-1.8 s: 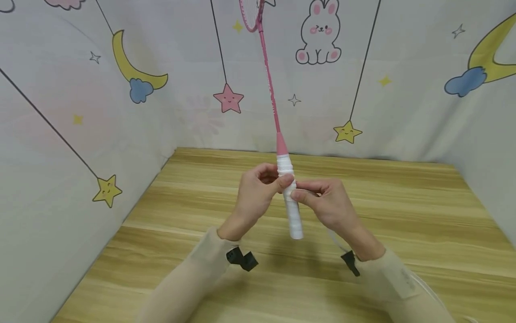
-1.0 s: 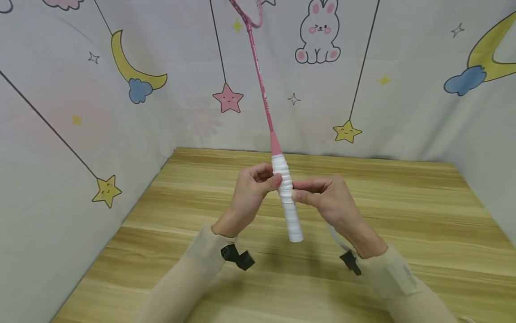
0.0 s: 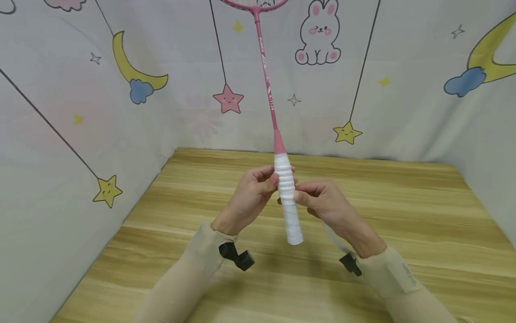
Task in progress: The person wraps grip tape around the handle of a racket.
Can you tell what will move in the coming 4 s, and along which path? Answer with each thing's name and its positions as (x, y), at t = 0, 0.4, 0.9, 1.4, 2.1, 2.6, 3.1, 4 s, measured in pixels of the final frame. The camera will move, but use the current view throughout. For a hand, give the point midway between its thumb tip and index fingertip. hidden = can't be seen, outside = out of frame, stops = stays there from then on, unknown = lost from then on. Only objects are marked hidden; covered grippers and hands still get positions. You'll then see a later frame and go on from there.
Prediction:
pink badminton racket: (274, 117) (276, 117) (285, 115) (280, 113) (274, 110) (279, 109) (280, 110) (279, 114)

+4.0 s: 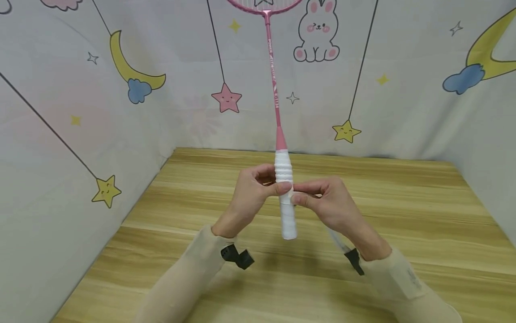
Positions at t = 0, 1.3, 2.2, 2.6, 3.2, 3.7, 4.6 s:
white grip tape: (289, 196) (326, 229) (329, 233) (333, 237) (335, 240) (338, 238) (334, 236)

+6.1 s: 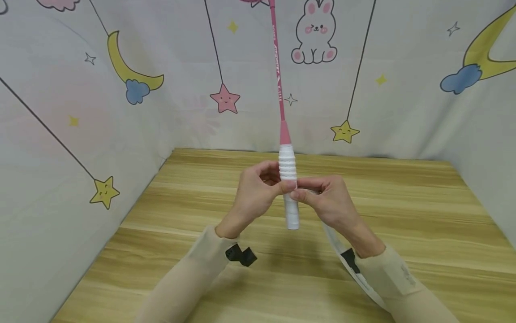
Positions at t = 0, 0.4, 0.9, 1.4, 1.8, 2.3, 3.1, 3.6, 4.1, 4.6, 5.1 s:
white grip tape: (334, 240) (335, 240) (340, 241) (335, 241) (329, 244) (329, 245) (342, 249) (338, 248) (333, 245) stops
right hand: (285, 187) (285, 189) (287, 193) (283, 194) (279, 196) (283, 190) (284, 193) (286, 194) (283, 193) (279, 196) (285, 191)

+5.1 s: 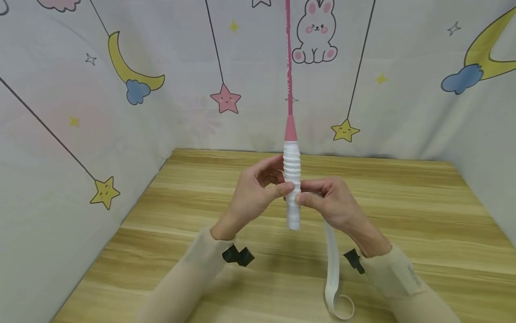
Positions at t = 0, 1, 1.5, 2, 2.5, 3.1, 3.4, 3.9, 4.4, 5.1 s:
pink badminton racket: (290, 100) (285, 103) (277, 102) (277, 99) (277, 99) (286, 99) stops

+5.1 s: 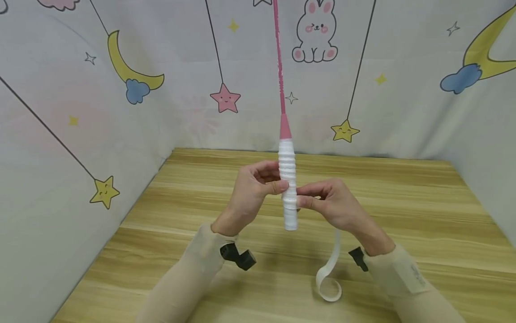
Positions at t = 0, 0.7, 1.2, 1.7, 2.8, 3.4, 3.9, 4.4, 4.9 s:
pink badminton racket: (282, 99) (285, 96) (289, 98) (284, 98) (279, 97) (311, 98) (308, 96) (303, 91) (293, 94)
white grip tape: (336, 247) (325, 245) (324, 246) (326, 246) (329, 247) (320, 244) stops

